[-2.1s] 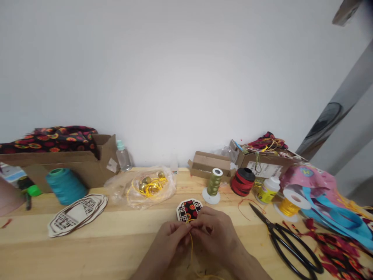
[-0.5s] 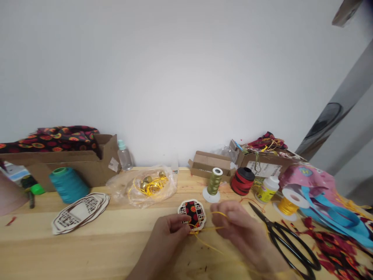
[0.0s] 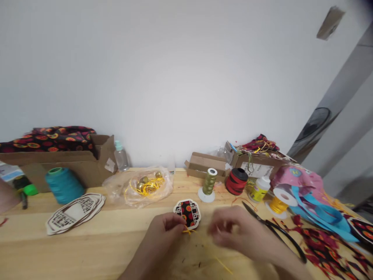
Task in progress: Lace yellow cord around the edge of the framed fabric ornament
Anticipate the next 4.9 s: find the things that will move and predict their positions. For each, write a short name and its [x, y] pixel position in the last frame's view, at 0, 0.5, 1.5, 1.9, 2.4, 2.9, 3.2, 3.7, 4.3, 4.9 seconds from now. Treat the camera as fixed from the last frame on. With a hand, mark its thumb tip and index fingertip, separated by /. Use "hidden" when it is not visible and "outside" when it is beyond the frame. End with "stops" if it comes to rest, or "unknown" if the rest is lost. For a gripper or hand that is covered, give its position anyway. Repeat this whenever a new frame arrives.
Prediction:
wood-framed patterned fabric ornament: [187, 214] [188, 213] [188, 210] [188, 210] [188, 211] [188, 207] [187, 203] [191, 206] [190, 210] [192, 210]
yellow cord: [189, 232] [190, 234] [188, 228] [188, 229] [190, 230] [192, 227] [193, 223] [193, 223] [192, 235] [193, 238]
left hand: [187, 225]/[188, 226] [183, 231]/[188, 226] [188, 227]/[189, 223] [185, 228]/[191, 229] [185, 227]/[189, 233] [190, 221]/[188, 230] [189, 217]/[188, 220] [189, 216]/[190, 223] [191, 220]/[191, 229] [194, 226]/[194, 234]
right hand: [207, 238]/[209, 237] [195, 238]/[193, 239] [192, 228]/[187, 234] [191, 229]/[188, 232] [193, 232]/[190, 233] [199, 228]/[195, 229] [198, 223]/[202, 227] [202, 224]/[203, 226] [191, 228]/[191, 225] [196, 226]/[191, 229]

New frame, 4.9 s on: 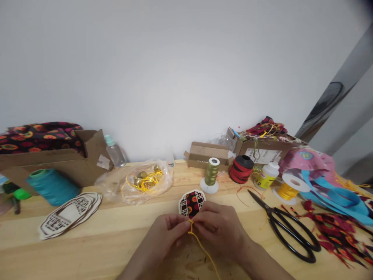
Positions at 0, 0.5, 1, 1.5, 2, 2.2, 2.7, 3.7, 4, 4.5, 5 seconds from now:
wood-framed patterned fabric ornament: [192, 205] [194, 207] [194, 207] [194, 207] [193, 207] [192, 207] [192, 208] [192, 209] [193, 207] [199, 213] [200, 207]
yellow cord: [195, 235] [198, 236] [196, 227] [197, 229] [197, 223] [197, 221] [196, 224] [199, 221] [199, 223] [199, 233] [196, 224]
left hand: [196, 222]/[196, 229] [197, 227]/[202, 228] [197, 223]/[202, 224] [196, 223]/[200, 225] [197, 222]/[198, 226] [198, 220]/[199, 223] [200, 218]/[198, 228] [197, 224]/[195, 223] [197, 219]/[195, 225] [194, 230]/[195, 238] [192, 225]/[193, 225]
right hand: [198, 222]/[193, 225] [199, 227]/[196, 228] [195, 234]/[200, 233] [204, 233]/[198, 237] [206, 222]/[203, 227] [204, 219]/[201, 224] [202, 225]/[198, 230] [209, 216]/[204, 220] [209, 220]/[205, 226] [211, 239]/[203, 246] [202, 225]/[203, 241]

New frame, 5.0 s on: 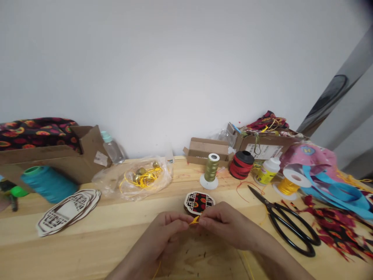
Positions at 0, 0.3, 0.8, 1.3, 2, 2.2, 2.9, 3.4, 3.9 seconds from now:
wood-framed patterned fabric ornament: [199, 204] [198, 203] [197, 204] [198, 202] [194, 194] [195, 194] [198, 193] [199, 195] [183, 206]
yellow cord: [195, 221] [196, 219] [195, 220] [194, 219] [198, 214] [198, 212] [198, 210] [198, 212] [199, 213]
left hand: [191, 221]/[193, 221] [197, 222]/[201, 222] [196, 217]/[199, 219] [194, 219]/[199, 222] [194, 214]/[199, 216] [194, 212]/[196, 212] [197, 212]/[197, 209] [197, 213]/[198, 217] [202, 212]/[199, 213]
right hand: [201, 221]/[202, 238] [201, 217]/[202, 232] [201, 227]/[213, 238] [200, 228]/[216, 234] [196, 205]/[195, 216] [197, 202]/[199, 216] [202, 199]/[214, 219] [198, 205]/[209, 221] [199, 207]/[202, 219]

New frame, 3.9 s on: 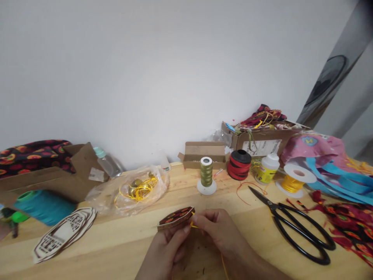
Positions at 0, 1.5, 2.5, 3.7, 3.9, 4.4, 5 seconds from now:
wood-framed patterned fabric ornament: [176, 219] [199, 203] [201, 201] [200, 200] [200, 200] [197, 205] [195, 208]
yellow cord: [193, 225] [193, 220] [193, 219] [192, 215] [192, 215] [189, 221] [192, 223]
right hand: [193, 217]/[197, 231] [191, 213]/[204, 230] [194, 210]/[195, 226] [194, 214]/[190, 221] [194, 215]/[190, 220] [195, 220]/[192, 224] [195, 218]/[192, 225]

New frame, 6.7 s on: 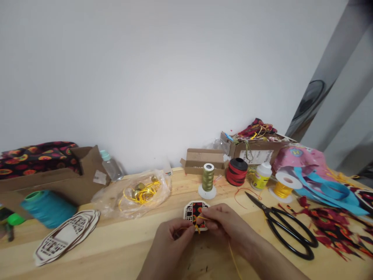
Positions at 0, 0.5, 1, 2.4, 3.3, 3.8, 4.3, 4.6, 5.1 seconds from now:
wood-framed patterned fabric ornament: [198, 215] [195, 213] [194, 211] [195, 210] [194, 218] [191, 221] [191, 222] [190, 219] [190, 216]
yellow cord: [199, 225] [193, 224] [196, 225] [190, 223] [205, 232] [191, 235] [186, 234] [187, 230] [187, 230]
left hand: [196, 226]/[201, 224] [193, 226]/[195, 230] [193, 222]/[197, 232] [192, 225]/[190, 213] [191, 229]/[189, 221] [186, 229]/[187, 220] [186, 228]/[188, 222] [184, 228]/[189, 224] [182, 229]/[189, 225]
right hand: [203, 209]/[197, 225] [192, 228]/[184, 221] [197, 228]/[188, 228] [195, 226]/[189, 228] outside [198, 253]/[191, 238] [218, 264]/[216, 272] [187, 239]/[188, 229] [190, 233]/[189, 237]

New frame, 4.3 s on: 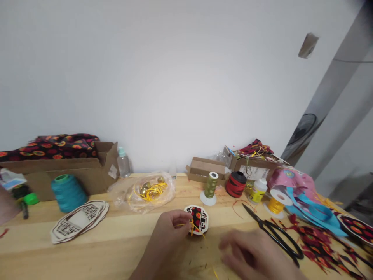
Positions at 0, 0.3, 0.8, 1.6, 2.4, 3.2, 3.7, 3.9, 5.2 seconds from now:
wood-framed patterned fabric ornament: [196, 219] [195, 217] [194, 215] [196, 216] [199, 212] stops
yellow cord: [192, 229] [192, 227] [192, 228] [195, 230] [201, 210] [205, 209] [204, 211] [205, 212] [203, 217]
left hand: [193, 224]/[194, 220] [191, 223]/[195, 221] [188, 225]/[194, 223] [194, 229]/[195, 237] [201, 218]/[200, 223] [191, 212]/[184, 227] [196, 217]/[195, 229] [198, 217]/[195, 227] [207, 229]/[204, 244]
right hand: [222, 252]/[219, 260] [191, 235]/[192, 227] [194, 231]/[192, 235] [195, 230]/[193, 235] [212, 201]/[206, 208] [215, 198]/[212, 205] [213, 199]/[211, 207] [212, 201]/[209, 209] [208, 202]/[205, 212]

